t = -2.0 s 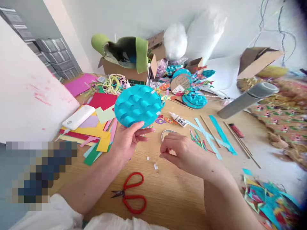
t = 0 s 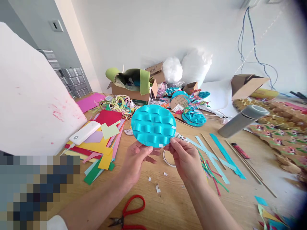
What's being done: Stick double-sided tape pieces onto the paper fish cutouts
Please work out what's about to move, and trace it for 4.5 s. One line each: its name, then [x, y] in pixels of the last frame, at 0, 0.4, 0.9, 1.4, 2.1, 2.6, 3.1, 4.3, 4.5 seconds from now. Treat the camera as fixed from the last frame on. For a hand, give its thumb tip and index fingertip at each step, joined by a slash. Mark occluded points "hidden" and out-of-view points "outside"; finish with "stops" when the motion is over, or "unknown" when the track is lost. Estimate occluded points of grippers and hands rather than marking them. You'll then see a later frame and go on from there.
left hand: [155, 147]/[157, 144] [141, 138]/[140, 136] [139, 142]/[142, 136] [140, 147]/[142, 144] [143, 145]/[143, 145] [144, 146]/[144, 148] [145, 147]/[144, 148] [145, 148]/[146, 148] [145, 150]/[146, 151]

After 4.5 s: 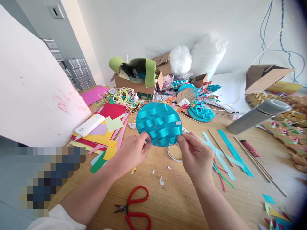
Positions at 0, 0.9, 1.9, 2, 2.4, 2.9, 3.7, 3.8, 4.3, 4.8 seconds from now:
turquoise woven paper fish cutout: [159, 125] [160, 123] [166, 120] [166, 120] [165, 120] [161, 121] [148, 115] [150, 115] [153, 116] [153, 116]
small white tape backing piece: hidden hidden [179, 139] [178, 139] [176, 140] [169, 141] [157, 134] [158, 136] [160, 139] [161, 139]
small white tape backing piece: [178, 123] [182, 121] [188, 119] [188, 119] [187, 119] [183, 122] [170, 115] [171, 117] [175, 119] [176, 120]
left hand: [150, 144]/[151, 145] [151, 147]/[152, 143] [151, 134]/[148, 138] [153, 135]/[150, 140] [152, 137]/[149, 143] [168, 144]/[169, 141] [156, 133]/[157, 132] [156, 134]/[157, 133] [158, 137]/[160, 137] [159, 138]/[161, 138]
right hand: [179, 137]/[174, 138] [181, 135]/[175, 136] [186, 131]/[182, 135] [186, 131]/[182, 135] [185, 131]/[180, 138] [180, 134]/[173, 139] [171, 140]/[168, 141] [168, 142]/[164, 144] [167, 144]/[159, 142] [168, 144]/[159, 144]

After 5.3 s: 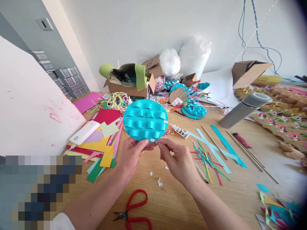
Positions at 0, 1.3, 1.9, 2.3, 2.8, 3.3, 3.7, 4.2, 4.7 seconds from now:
turquoise woven paper fish cutout: [145, 121] [145, 119] [146, 119] [145, 120] [145, 120] [143, 121] [143, 121] [141, 120] [139, 118]
small white tape backing piece: [153, 140] [153, 141] [154, 141] [153, 140] [154, 141] [153, 140] [154, 140] [156, 138] [156, 154]
small white tape backing piece: [166, 121] [166, 122] [167, 122] [165, 121] [166, 121] [163, 120] [163, 120] [162, 119] [159, 117]
right hand: [159, 144]/[152, 145] [158, 147]/[151, 147] [159, 147]/[151, 147] [157, 145]/[150, 147] [158, 147]/[151, 148] [157, 145]/[151, 146] [157, 145]/[151, 147] [159, 143]/[154, 144] [169, 166]/[164, 171]

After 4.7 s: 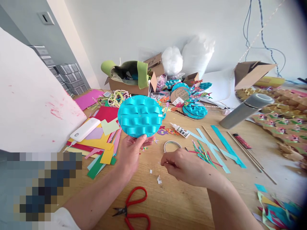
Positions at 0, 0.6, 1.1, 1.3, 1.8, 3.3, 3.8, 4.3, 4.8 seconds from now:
turquoise woven paper fish cutout: [141, 116] [144, 117] [158, 124] [161, 127] [160, 128] [147, 113] [152, 116] [153, 116] [154, 117]
small white tape backing piece: [156, 152] [155, 170] stops
small white tape backing piece: [161, 116] [165, 118] [177, 135] [179, 141] [177, 144] [149, 131] [151, 135] [153, 136] [153, 137]
left hand: [148, 134]/[151, 133] [150, 135]/[153, 133] [152, 143]/[155, 143] [155, 146]/[157, 148] [148, 144]/[152, 145] [148, 132]/[148, 133] [151, 135]/[151, 136] [151, 136]/[153, 136] [151, 137]/[154, 137]
right hand: [170, 164]/[164, 169] [175, 157]/[162, 157] [189, 126]/[177, 128] [187, 128]/[176, 132] [186, 131]/[179, 136] [170, 132]/[167, 127] [159, 145]/[153, 146] stops

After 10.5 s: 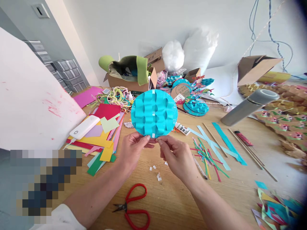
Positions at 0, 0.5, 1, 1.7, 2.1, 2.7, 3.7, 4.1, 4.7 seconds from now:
turquoise woven paper fish cutout: [154, 114] [154, 113] [154, 114] [153, 113] [152, 113] [152, 114] [146, 109] [146, 109] [142, 105]
small white tape backing piece: [153, 135] [154, 135] [154, 135] [153, 135] [153, 135] [154, 134] [164, 154] hidden hidden
left hand: [152, 135]/[154, 136] [152, 135]/[155, 137] [152, 135]/[154, 136] [151, 135]/[153, 136] [152, 134]/[154, 136] [152, 135]/[154, 136] [147, 131]/[148, 133] [147, 130]/[147, 131] [143, 129]/[144, 132]
right hand: [160, 141]/[153, 143] [160, 142]/[154, 143] [160, 141]/[154, 143] [159, 139]/[153, 142] [159, 139]/[153, 142] [159, 138]/[154, 142] [169, 157]/[166, 161] [175, 166]/[159, 165] [152, 183]/[144, 185]

